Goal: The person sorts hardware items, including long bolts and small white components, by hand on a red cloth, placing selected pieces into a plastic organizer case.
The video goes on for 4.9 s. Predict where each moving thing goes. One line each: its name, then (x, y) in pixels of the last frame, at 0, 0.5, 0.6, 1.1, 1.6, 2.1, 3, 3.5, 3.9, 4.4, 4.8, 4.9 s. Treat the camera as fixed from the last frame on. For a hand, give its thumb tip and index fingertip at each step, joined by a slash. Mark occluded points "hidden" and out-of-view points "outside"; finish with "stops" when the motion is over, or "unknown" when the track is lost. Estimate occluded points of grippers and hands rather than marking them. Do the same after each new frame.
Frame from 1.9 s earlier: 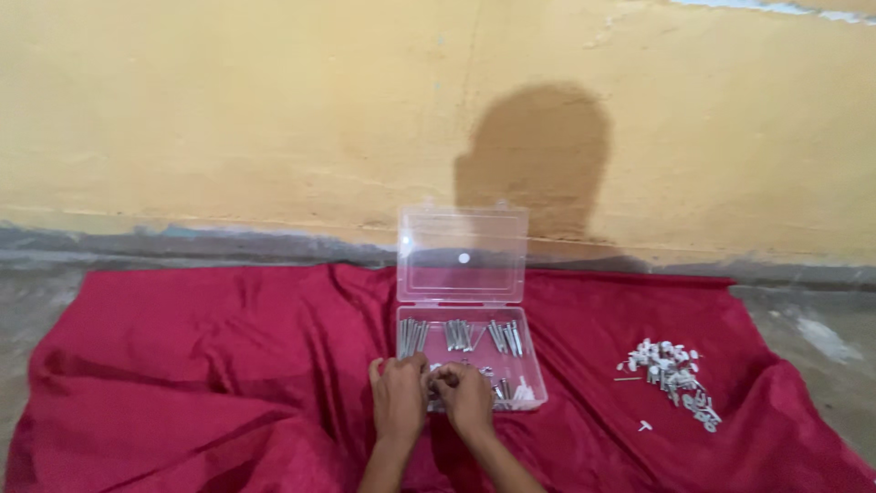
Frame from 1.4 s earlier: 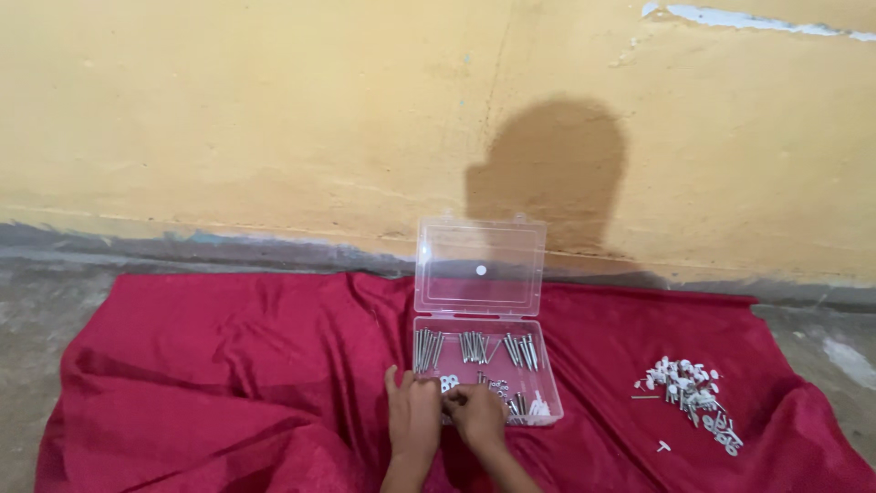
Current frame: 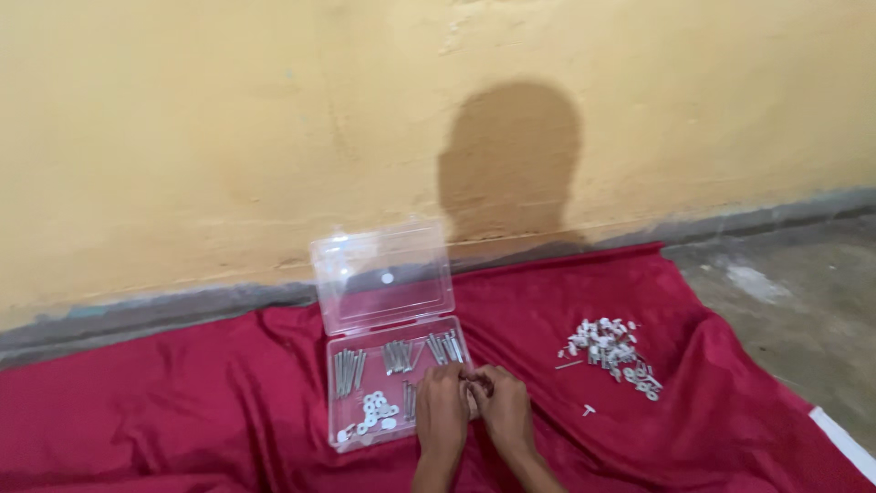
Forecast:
white-headed pin: (589, 409) (583, 405) (582, 404) (577, 399) (568, 419) (538, 411) (359, 415) hidden hidden hidden hidden hidden
left hand: (461, 380)/(463, 371) (552, 382)/(551, 376) (561, 389)/(558, 384) (561, 400)/(562, 399) (559, 416)/(561, 410) (528, 406)/(530, 397) (365, 416)/(363, 411) (367, 423)/(365, 409) (474, 369)/(474, 366) (617, 389)/(624, 380) (639, 383)/(638, 376) (633, 384)/(633, 379)
right hand: (472, 385)/(474, 372) (565, 387)/(562, 375) (571, 394)/(571, 383) (577, 406)/(570, 396) (572, 418)/(568, 411) (542, 404)/(544, 400) (379, 407)/(378, 404) (380, 423)/(374, 415) (488, 373)/(479, 365) (617, 388)/(615, 379) (644, 385)/(640, 371) (647, 387)/(645, 372)

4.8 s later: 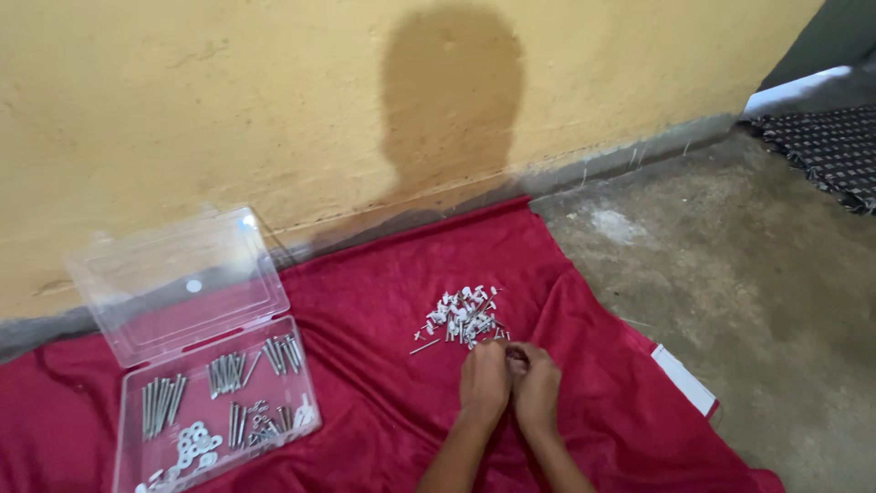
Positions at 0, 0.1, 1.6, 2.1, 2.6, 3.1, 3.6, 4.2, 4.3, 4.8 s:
small metal nut: hidden hidden (482, 370) (336, 377) (281, 414) hidden hidden hidden hidden hidden
left hand: (508, 359)/(508, 350) (505, 359)/(506, 353) (472, 369)/(478, 366) (326, 378)/(335, 373) (270, 417)/(280, 414) (274, 420)/(280, 416) (346, 381)/(349, 388) (501, 379)/(503, 372) (513, 378)/(521, 370) (510, 381)/(518, 367)
right hand: (516, 358)/(512, 344) (518, 360)/(516, 344) (482, 370)/(487, 364) (344, 377)/(348, 364) (285, 419)/(300, 415) (284, 417)/(298, 414) (355, 395)/(352, 376) (507, 379)/(507, 362) (519, 374)/(518, 363) (523, 374)/(521, 366)

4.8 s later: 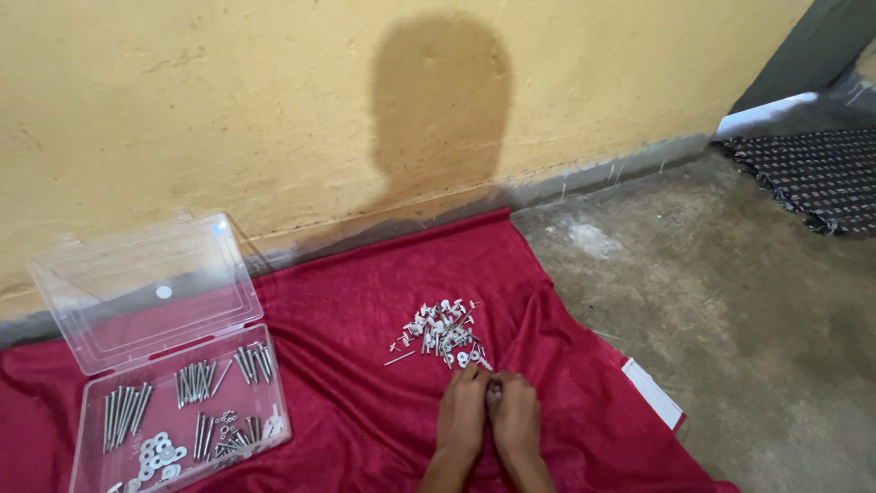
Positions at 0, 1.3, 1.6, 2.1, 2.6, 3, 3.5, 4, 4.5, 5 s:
small metal nut: hidden (455, 379) (382, 367) (276, 408) (260, 424) hidden hidden hidden hidden hidden
left hand: (482, 392)/(491, 378) (452, 379)/(455, 371) (378, 361)/(380, 356) (277, 401)/(281, 400) (250, 421)/(250, 418) (250, 429)/(252, 426) (250, 432)/(251, 428) (334, 384)/(336, 380) (448, 399)/(449, 391) (485, 385)/(489, 372)
right hand: (495, 386)/(494, 377) (460, 383)/(464, 377) (386, 373)/(381, 364) (276, 420)/(277, 409) (269, 433)/(270, 423) (260, 435)/(260, 434) (255, 438)/(254, 437) (349, 387)/(347, 378) (462, 398)/(458, 388) (496, 384)/(491, 365)

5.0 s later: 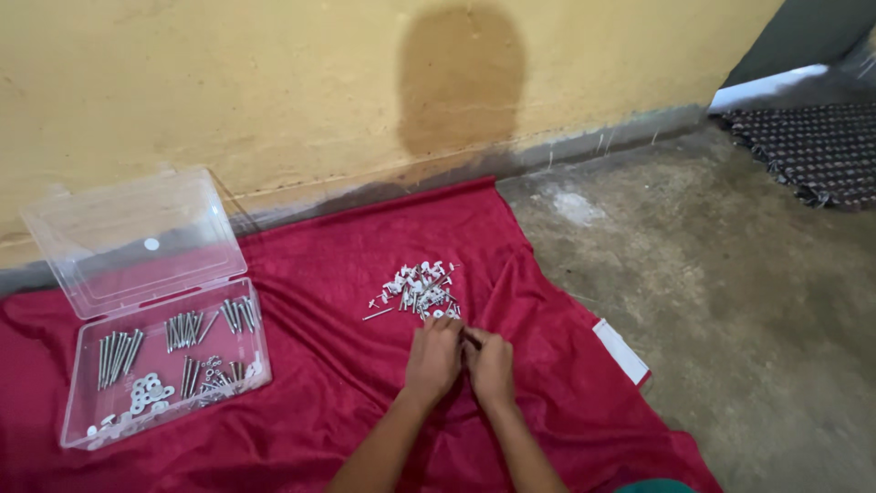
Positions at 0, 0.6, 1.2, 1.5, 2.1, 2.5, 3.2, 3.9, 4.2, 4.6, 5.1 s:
flat silver washer: hidden hidden (463, 339) (460, 342) hidden hidden (157, 385) (151, 405) (152, 404) hidden hidden
left hand: (455, 342)/(460, 330) (452, 340)/(456, 328) (454, 336)/(456, 329) (452, 342)/(454, 334) (428, 357)/(428, 354) (343, 323)/(347, 325) (205, 358)/(208, 353) (198, 371)/(197, 368) (197, 372)/(195, 371) (198, 379)/(193, 371) (196, 378)/(187, 371)
right hand: (466, 341)/(462, 324) (473, 335)/(468, 332) (463, 345)/(466, 338) (459, 353)/(464, 342) (440, 366)/(444, 364) (354, 336)/(358, 332) (228, 359)/(228, 353) (214, 381)/(213, 372) (218, 379)/(220, 372) (212, 382)/(215, 374) (209, 381)/(210, 373)

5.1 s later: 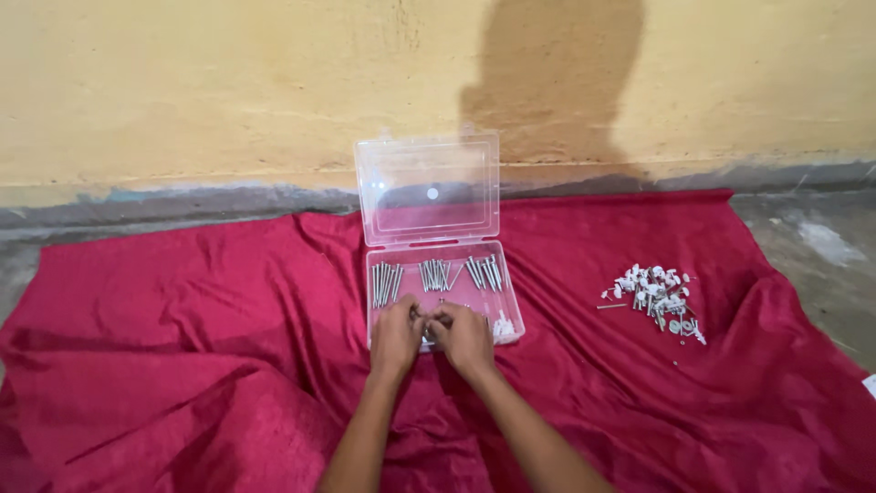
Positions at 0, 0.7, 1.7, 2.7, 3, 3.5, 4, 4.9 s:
left hand: (423, 317)/(417, 309) (581, 314)/(582, 307) (636, 335)/(636, 329) (631, 335)/(633, 328) (631, 336)/(633, 330) (626, 343)/(633, 332) (638, 358)/(641, 330) (624, 340)/(632, 328)
right hand: (432, 323)/(431, 316) (588, 320)/(585, 315) (648, 338)/(645, 331) (645, 343)/(648, 334) (641, 344)/(646, 341) (647, 340)/(648, 332) (647, 337)/(649, 339) (644, 338)/(642, 345)

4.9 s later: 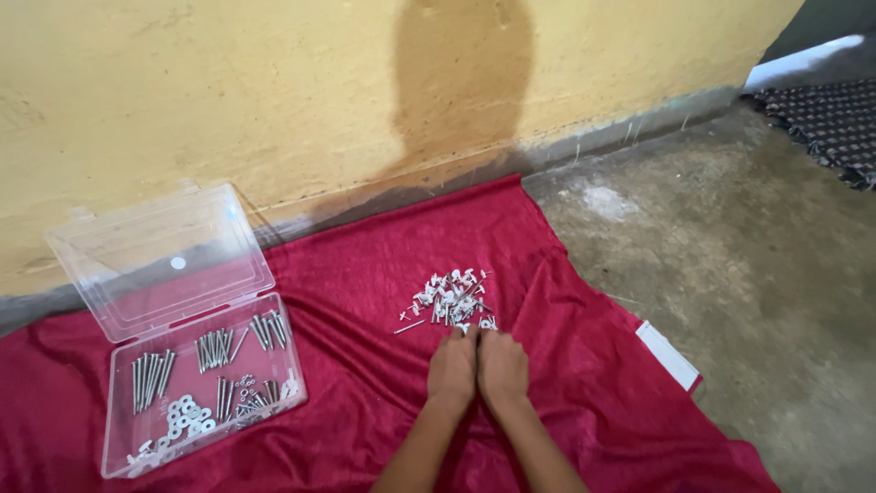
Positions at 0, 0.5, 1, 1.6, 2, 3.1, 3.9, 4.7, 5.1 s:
small metal nut: hidden hidden (446, 346) (320, 353) (269, 369) (271, 385) hidden hidden hidden
left hand: (467, 347)/(474, 331) (468, 358)/(470, 347) (437, 347)/(445, 333) (315, 353)/(321, 344) (268, 368)/(268, 359) (257, 388)/(264, 379) (337, 369)/(340, 347) (481, 327)/(479, 322) (496, 328)/(493, 318)
right hand: (485, 339)/(487, 345) (483, 364)/(486, 365) (456, 344)/(456, 342) (320, 354)/(324, 351) (269, 370)/(276, 365) (273, 388)/(275, 379) (356, 355)/(355, 347) (495, 325)/(494, 318) (499, 332)/(498, 320)

